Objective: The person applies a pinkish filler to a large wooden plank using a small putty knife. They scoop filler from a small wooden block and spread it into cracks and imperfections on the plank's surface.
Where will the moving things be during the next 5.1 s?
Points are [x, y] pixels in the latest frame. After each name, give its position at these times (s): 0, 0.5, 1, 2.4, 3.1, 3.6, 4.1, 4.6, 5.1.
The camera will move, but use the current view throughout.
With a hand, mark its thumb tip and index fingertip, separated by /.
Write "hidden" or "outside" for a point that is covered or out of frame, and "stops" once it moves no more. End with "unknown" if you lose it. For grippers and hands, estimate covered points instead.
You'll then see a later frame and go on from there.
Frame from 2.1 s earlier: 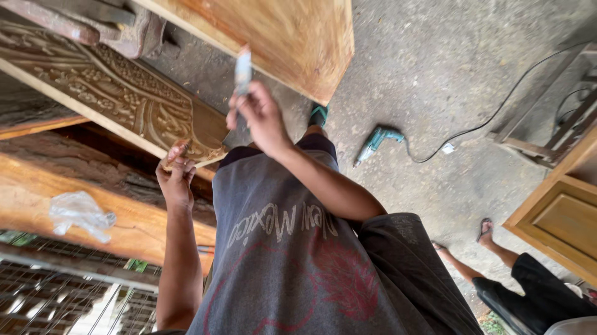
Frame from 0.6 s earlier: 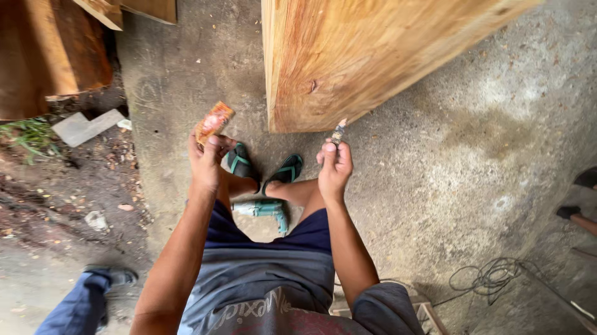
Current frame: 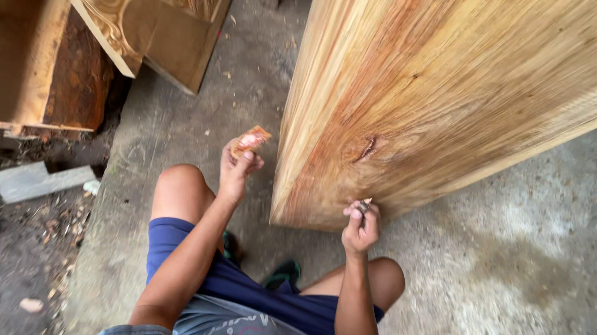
small putty knife: [362, 207] [339, 200] [292, 195] outside outside outside outside outside outside
small wooden block with pink filler: [250, 141] [257, 148] [271, 150] [285, 155] [353, 98] [339, 83] stops
left hand: [248, 154]/[241, 142] [266, 173]/[234, 132] [282, 182]/[239, 143] [289, 188]/[261, 130] [355, 138]/[310, 63] [348, 131]/[298, 57] [351, 128]/[297, 59] stops
right hand: [357, 210]/[355, 208] [338, 206]/[348, 194] [301, 211]/[297, 197] outside outside outside outside outside outside

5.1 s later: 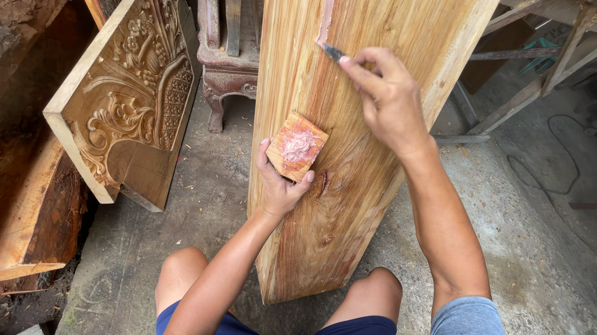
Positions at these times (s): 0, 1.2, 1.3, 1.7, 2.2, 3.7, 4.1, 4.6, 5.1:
small putty knife: [353, 64] [358, 92] [373, 71] [373, 28] [356, 96] [361, 47] [362, 53] [348, 94] [363, 38]
right hand: [356, 78]/[341, 63] [358, 99]/[347, 89] [370, 78]/[358, 68] [382, 44]/[362, 23] [368, 107]/[343, 92] [373, 52]/[356, 45] [372, 59]/[357, 51] [359, 85]/[345, 79] [380, 33]/[363, 20]

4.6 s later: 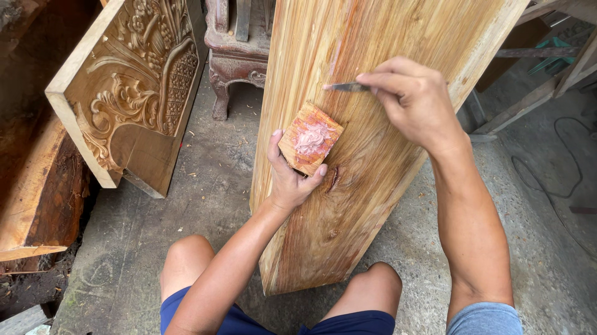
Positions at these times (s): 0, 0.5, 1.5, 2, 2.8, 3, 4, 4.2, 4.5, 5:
small putty knife: [366, 87] [388, 28] [385, 64] [368, 205] [351, 230] [350, 235] [272, 247] [275, 249] [324, 209] [349, 106]
small wooden block with pink filler: [311, 139] [311, 139] [309, 136] [216, 212] [223, 209] [219, 211] [244, 232] [248, 228] [222, 210] [232, 209]
left hand: [325, 167]/[276, 133] [325, 167]/[276, 133] [320, 169]/[273, 133] [223, 223]/[203, 212] [230, 221]/[206, 208] [228, 222]/[202, 210] [259, 251]/[223, 232] [260, 249]/[226, 230] [239, 225]/[202, 209] [243, 224]/[211, 205]
right hand: [378, 78]/[364, 71] [407, 24]/[390, 8] [393, 74]/[383, 62] [373, 207]/[356, 194] [342, 231]/[336, 226] [331, 233]/[331, 239] [280, 256]/[272, 241] [281, 257]/[273, 242] [322, 210]/[322, 201] [353, 116]/[352, 101]

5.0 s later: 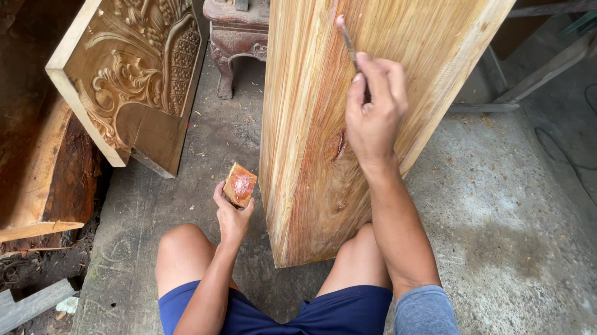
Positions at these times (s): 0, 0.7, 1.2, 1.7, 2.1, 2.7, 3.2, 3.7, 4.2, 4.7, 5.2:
small putty knife: [356, 61] [372, 55] [374, 62] [362, 54] [371, 78] [360, 87] [349, 90] [354, 106] [354, 121] [347, 110] [348, 120]
right hand: [361, 73]/[359, 55] [374, 77]/[370, 57] [370, 77]/[364, 55] [370, 74]/[359, 50] [366, 93]/[360, 73] [357, 102]/[350, 81] [353, 108]/[342, 85] [356, 123]/[347, 103] [352, 133]/[342, 113] [352, 130]/[342, 108] [351, 133]/[343, 114]

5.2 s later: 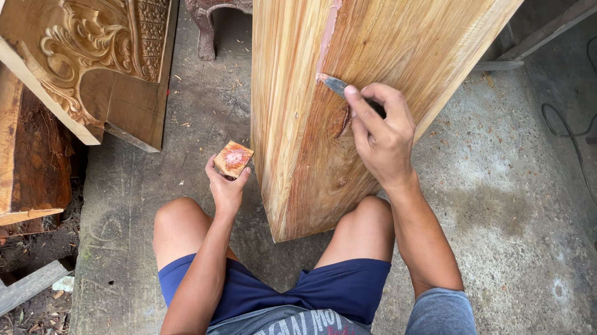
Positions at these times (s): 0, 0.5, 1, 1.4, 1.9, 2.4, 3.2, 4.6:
small putty knife: [355, 95] [348, 117] [345, 117] [382, 57] [384, 12] [361, 76] [406, 35] [357, 102]
right hand: [358, 110]/[350, 89] [352, 126]/[338, 110] [348, 133]/[336, 112] [384, 81]/[376, 58] [395, 44]/[380, 15] [370, 94]/[354, 70] [413, 47]/[408, 29] [367, 91]/[354, 85]

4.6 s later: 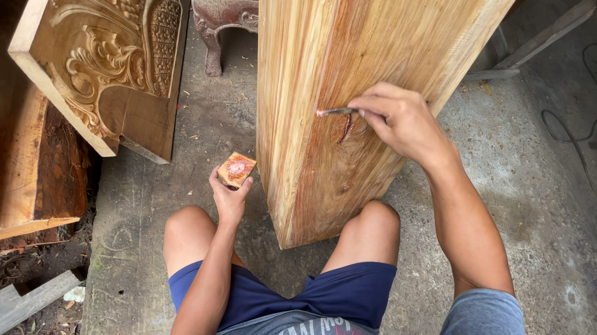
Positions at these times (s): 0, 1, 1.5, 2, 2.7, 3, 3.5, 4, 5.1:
small putty knife: [354, 110] [357, 101] [344, 125] [368, 49] [343, 152] [335, 134] [343, 126] [339, 129] [340, 140]
right hand: [363, 100]/[351, 94] [366, 97]/[356, 90] [357, 121]/[349, 110] [381, 48]/[365, 45] [346, 152]/[344, 140] [337, 143]/[338, 126] [344, 139]/[342, 124] [339, 142]/[334, 124] [342, 149]/[334, 136]

